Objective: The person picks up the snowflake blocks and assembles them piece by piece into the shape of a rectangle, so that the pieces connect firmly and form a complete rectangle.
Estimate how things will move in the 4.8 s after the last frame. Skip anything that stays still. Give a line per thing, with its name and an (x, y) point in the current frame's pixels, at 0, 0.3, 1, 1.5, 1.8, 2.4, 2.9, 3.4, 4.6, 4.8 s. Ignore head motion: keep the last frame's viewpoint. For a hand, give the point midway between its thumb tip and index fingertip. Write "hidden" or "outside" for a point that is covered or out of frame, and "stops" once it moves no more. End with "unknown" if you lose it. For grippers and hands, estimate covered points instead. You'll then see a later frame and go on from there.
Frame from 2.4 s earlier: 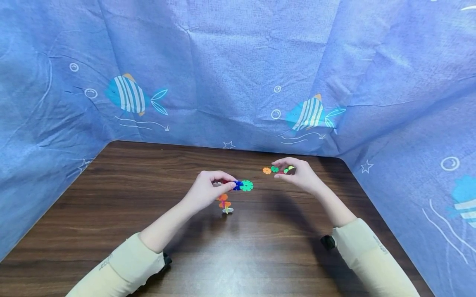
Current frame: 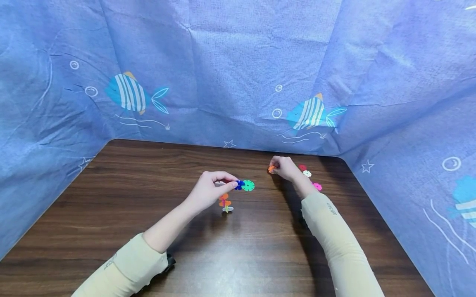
green snowflake block: (248, 186) (248, 185) (245, 180) (246, 180) (247, 181) (246, 182) (245, 185) (246, 180) (231, 176) (226, 175)
orange snowflake block: (271, 169) (272, 165) (269, 162) (268, 166) (265, 173) (257, 178) (255, 180) (257, 176) (240, 173) (233, 168)
left hand: (238, 185) (238, 184) (236, 181) (237, 181) (237, 181) (238, 183) (238, 184) (240, 181) (225, 179) (221, 180)
right hand: (272, 170) (272, 165) (269, 163) (267, 169) (264, 175) (258, 181) (256, 184) (257, 178) (295, 168) (304, 170)

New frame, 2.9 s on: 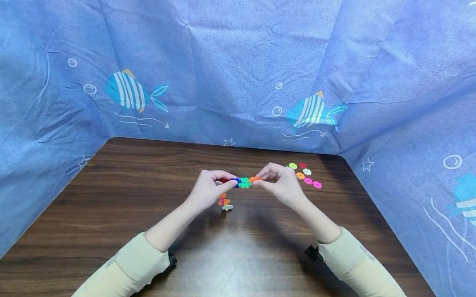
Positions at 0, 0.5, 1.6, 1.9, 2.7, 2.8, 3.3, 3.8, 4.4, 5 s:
green snowflake block: (245, 183) (246, 179) (231, 175) (226, 173) (218, 177) stops
orange snowflake block: (254, 179) (256, 174) (239, 171) (232, 167) (221, 169) (219, 170) stops
pink snowflake block: (317, 184) (317, 184) (317, 184) (317, 184) (317, 184) (317, 184) (319, 184) (316, 178) (303, 164) (276, 158)
left hand: (238, 183) (240, 180) (225, 178) (221, 178) (214, 183) stops
right hand: (255, 182) (257, 177) (296, 166) (305, 169) (320, 185) (320, 186) (322, 185) (321, 178) (307, 164) (279, 157)

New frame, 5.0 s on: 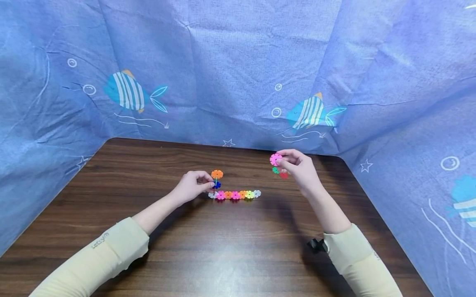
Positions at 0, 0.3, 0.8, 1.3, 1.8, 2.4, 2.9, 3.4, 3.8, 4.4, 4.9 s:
orange snowflake block: (216, 174) (219, 174) (223, 176) stops
pink snowflake block: (276, 159) (265, 162) (242, 172) (237, 175) (235, 176) stops
left hand: (213, 185) (215, 185) (219, 186) (221, 186) (221, 182) (222, 178) (222, 179) stops
right hand: (278, 158) (266, 160) (244, 170) (239, 173) (237, 175) (237, 177) (236, 178) (236, 178) (235, 178) (236, 177) (255, 174)

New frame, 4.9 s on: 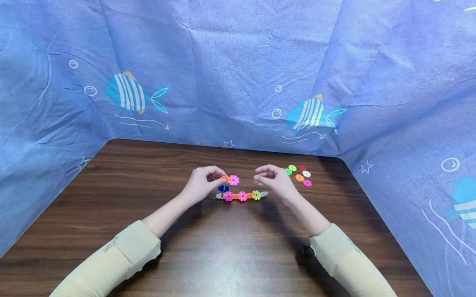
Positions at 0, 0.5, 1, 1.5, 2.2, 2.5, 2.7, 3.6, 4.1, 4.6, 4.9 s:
magenta snowflake block: (307, 183) (307, 183) (307, 183) (308, 182) (307, 182) (307, 182) (308, 182) (297, 165) (278, 162) (258, 168) (250, 173)
right hand: (256, 175) (285, 172) (303, 177) (307, 183) (309, 183) (309, 183) (310, 182) (295, 167) (278, 163) (258, 170) (250, 175)

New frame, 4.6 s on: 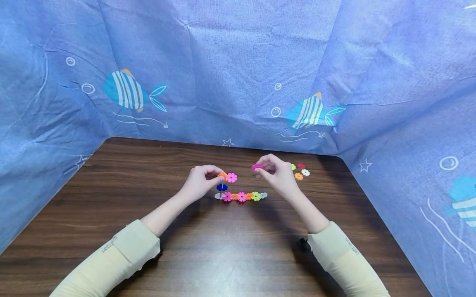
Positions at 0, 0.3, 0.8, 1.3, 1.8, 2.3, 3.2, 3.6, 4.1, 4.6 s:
magenta snowflake block: (257, 167) (249, 172) (240, 177) (241, 178) (242, 178) (240, 178) stops
right hand: (257, 168) (249, 174) (241, 178) (241, 179) (242, 180) (244, 177) (274, 170) (281, 171) (284, 174) (284, 175)

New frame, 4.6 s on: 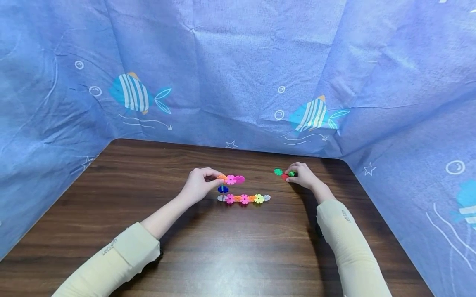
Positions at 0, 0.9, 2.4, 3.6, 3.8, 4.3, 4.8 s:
coral red snowflake block: (286, 177) (285, 175) (266, 169) (250, 182) (249, 184) stops
left hand: (224, 180) (223, 180) (224, 180) (228, 182) (232, 182) (236, 183) (237, 185)
right hand: (287, 178) (287, 175) (265, 167) (249, 180) stops

